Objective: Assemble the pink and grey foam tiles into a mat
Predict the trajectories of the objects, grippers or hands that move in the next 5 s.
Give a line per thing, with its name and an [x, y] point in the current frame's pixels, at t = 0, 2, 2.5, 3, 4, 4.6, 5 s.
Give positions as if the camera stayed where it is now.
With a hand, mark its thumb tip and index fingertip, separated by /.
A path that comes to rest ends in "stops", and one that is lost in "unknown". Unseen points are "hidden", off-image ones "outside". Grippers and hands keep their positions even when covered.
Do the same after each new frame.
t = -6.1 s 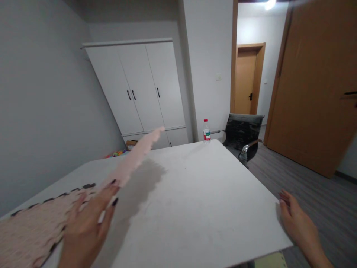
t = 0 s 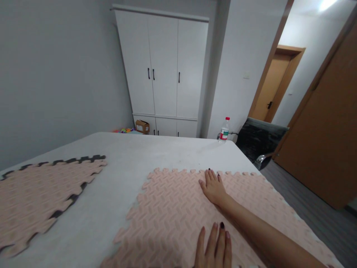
pink foam tile: [39, 197] [39, 197] [159, 152] [215, 131] [231, 156] stops
right hand: [201, 180]/[206, 171] [257, 258]/[251, 228] [256, 253]/[249, 223] [290, 177]/[273, 172] [249, 161]/[248, 159] [240, 163]/[239, 159] [228, 165]/[229, 158]

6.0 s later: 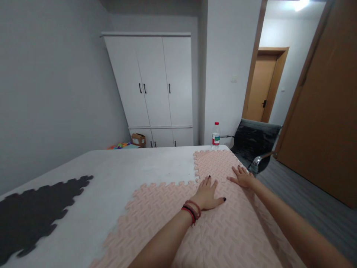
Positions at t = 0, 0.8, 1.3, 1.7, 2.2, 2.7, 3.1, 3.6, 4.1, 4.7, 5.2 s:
grey foam tile: [36, 210] hidden hidden [172, 167] [174, 168] [174, 168] [174, 168] stops

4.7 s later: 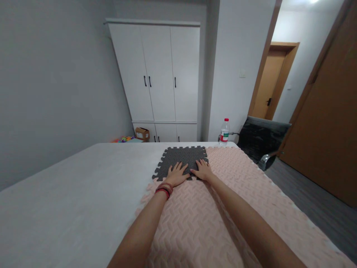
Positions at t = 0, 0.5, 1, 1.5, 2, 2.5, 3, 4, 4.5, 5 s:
pink foam tile: [259, 216] [259, 216] [259, 216] [259, 216] [259, 216] [259, 216] [259, 216] [259, 216] [259, 216] [265, 221]
right hand: [191, 169]/[197, 161] [198, 160]/[201, 152] [198, 161]/[203, 154] [204, 158]/[202, 155] [202, 155]/[203, 151] [198, 151]/[201, 147] [194, 158]/[195, 151] [196, 175]/[203, 167] [252, 231]/[241, 208] outside/[339, 259]

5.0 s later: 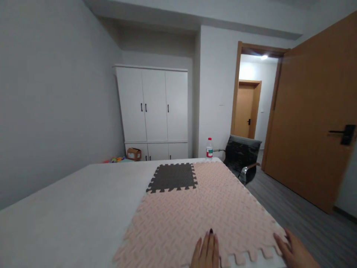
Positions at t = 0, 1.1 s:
pink foam tile: [237, 216] [234, 200]
pink foam tile: [213, 173] [210, 166]
left hand: [211, 254]/[217, 238] [206, 266]/[209, 234]
right hand: [276, 236]/[280, 232] [242, 194]/[254, 182]

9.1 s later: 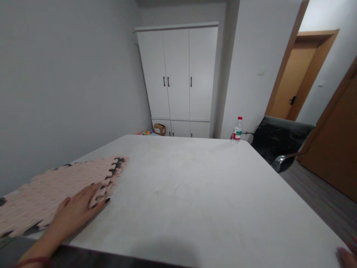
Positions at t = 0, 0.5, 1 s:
pink foam tile: [56, 190] [169, 203] [287, 216]

